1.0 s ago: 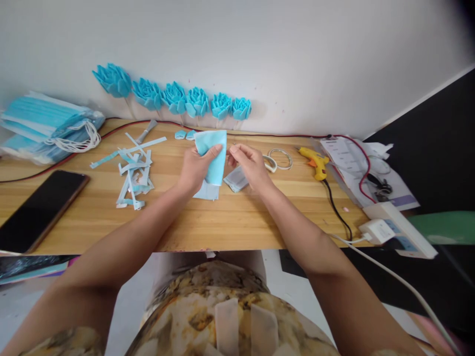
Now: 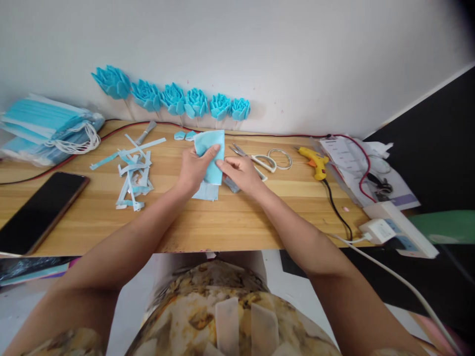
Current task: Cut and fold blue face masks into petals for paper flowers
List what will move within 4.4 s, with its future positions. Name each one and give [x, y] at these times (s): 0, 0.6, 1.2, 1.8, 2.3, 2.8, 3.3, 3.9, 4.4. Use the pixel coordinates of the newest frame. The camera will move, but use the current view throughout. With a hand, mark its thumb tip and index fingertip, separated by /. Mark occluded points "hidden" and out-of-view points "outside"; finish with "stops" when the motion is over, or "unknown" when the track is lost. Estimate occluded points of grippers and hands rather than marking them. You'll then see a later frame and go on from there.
folded blue mask sheet: [212, 156] [223, 169] [236, 154] [226, 162] [214, 146] [208, 146] [220, 164] [231, 163] [236, 162]
left hand: [222, 143]/[212, 154] [237, 157]/[224, 166] [240, 167]/[226, 171] [231, 154]/[230, 153] [218, 139]/[217, 142] unknown
right hand: [216, 159]/[226, 177] [226, 149]/[224, 147] [251, 131]/[249, 142] [237, 141]/[238, 149] [218, 159]/[220, 147] [208, 170]/[223, 176] [235, 144]/[231, 152] [243, 138]/[244, 151] [249, 135]/[248, 149]

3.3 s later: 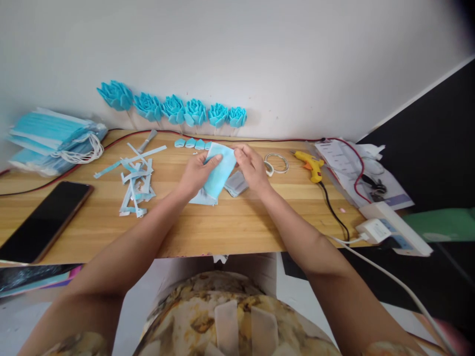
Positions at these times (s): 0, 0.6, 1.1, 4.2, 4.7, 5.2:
folded blue mask sheet: [219, 170] [230, 169] [234, 168] [246, 164] [227, 173] [237, 171]
left hand: [224, 155]/[220, 162] [237, 173]/[228, 177] [239, 176]/[227, 182] [192, 281]/[206, 278] unknown
right hand: [233, 152]/[229, 159] [240, 146]/[241, 158] [246, 143]/[245, 155] [259, 124]/[244, 141] [237, 146]/[234, 157] [238, 148]/[237, 159]

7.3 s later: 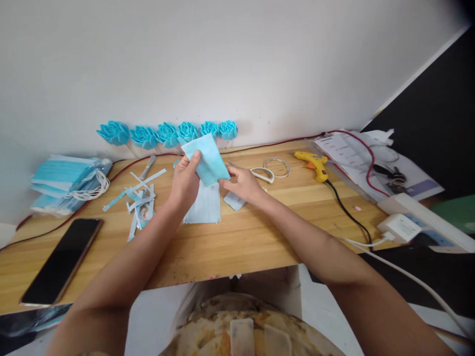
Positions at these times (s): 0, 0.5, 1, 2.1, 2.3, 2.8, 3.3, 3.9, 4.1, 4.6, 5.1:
folded blue mask sheet: [207, 160] [215, 173] [234, 170] [230, 177] [226, 182] [212, 165] [208, 172] [222, 186] [222, 189] [209, 173] [210, 167]
left hand: [202, 150]/[207, 153] [215, 160]/[214, 169] unknown
right hand: [219, 181]/[223, 181] [224, 166]/[218, 162] [243, 149]/[242, 158] [233, 160]/[233, 166] [224, 168]/[224, 160] [218, 175]/[223, 177] [210, 189]/[224, 193] [224, 166]/[227, 171] [226, 165]/[229, 172] [219, 171]/[220, 162] [220, 179]/[223, 180]

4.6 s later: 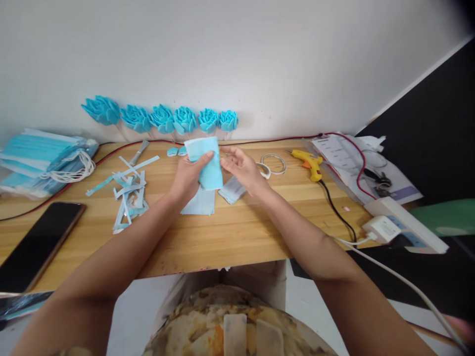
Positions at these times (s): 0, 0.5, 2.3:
folded blue mask sheet: [207, 162] [208, 156] [194, 156]
white-handled scissors: [262, 170] [262, 170] [238, 168]
left hand: [217, 153]/[211, 155] [215, 153]/[210, 153] [201, 145]/[195, 158]
right hand: [218, 161]/[218, 153] [217, 170]/[220, 172] [251, 166]/[224, 179]

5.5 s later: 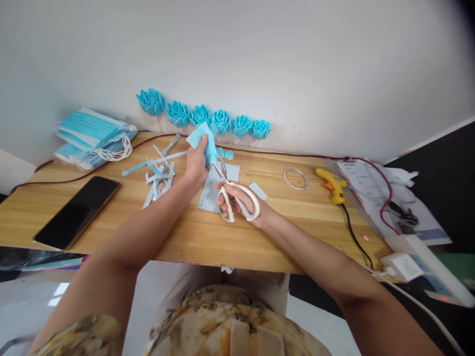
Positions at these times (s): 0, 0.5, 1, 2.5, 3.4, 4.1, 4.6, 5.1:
folded blue mask sheet: [205, 142] [205, 145] hidden [219, 145] [218, 145] [221, 142] [218, 141] [215, 140]
white-handled scissors: [231, 189] [230, 189] [239, 183] [246, 179] [245, 178] [246, 177] [242, 176] [240, 182]
right hand: [224, 184]/[217, 190] [226, 183]/[218, 188] [236, 176]/[226, 180] [248, 172]/[232, 177] [248, 171]/[232, 178] [247, 171]/[234, 176] [235, 177]/[230, 178] [243, 176]/[226, 181]

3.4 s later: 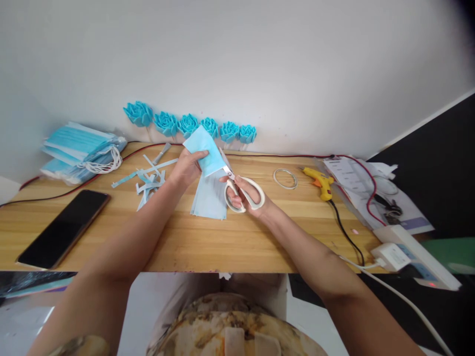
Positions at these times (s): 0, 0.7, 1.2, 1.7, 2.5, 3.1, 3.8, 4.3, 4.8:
left hand: [212, 152]/[207, 139] [210, 145]/[209, 144] [206, 140]/[207, 146] [199, 138]/[200, 145] [207, 146]/[210, 156] [205, 146]/[210, 152] [206, 146]/[209, 151] [207, 143]/[210, 155] unknown
right hand: [235, 175]/[222, 183] [233, 175]/[223, 180] [224, 182]/[220, 182] [231, 179]/[216, 185] [236, 175]/[218, 184] [237, 175]/[221, 184] [236, 176]/[218, 185] [237, 176]/[219, 183] [237, 174]/[226, 192]

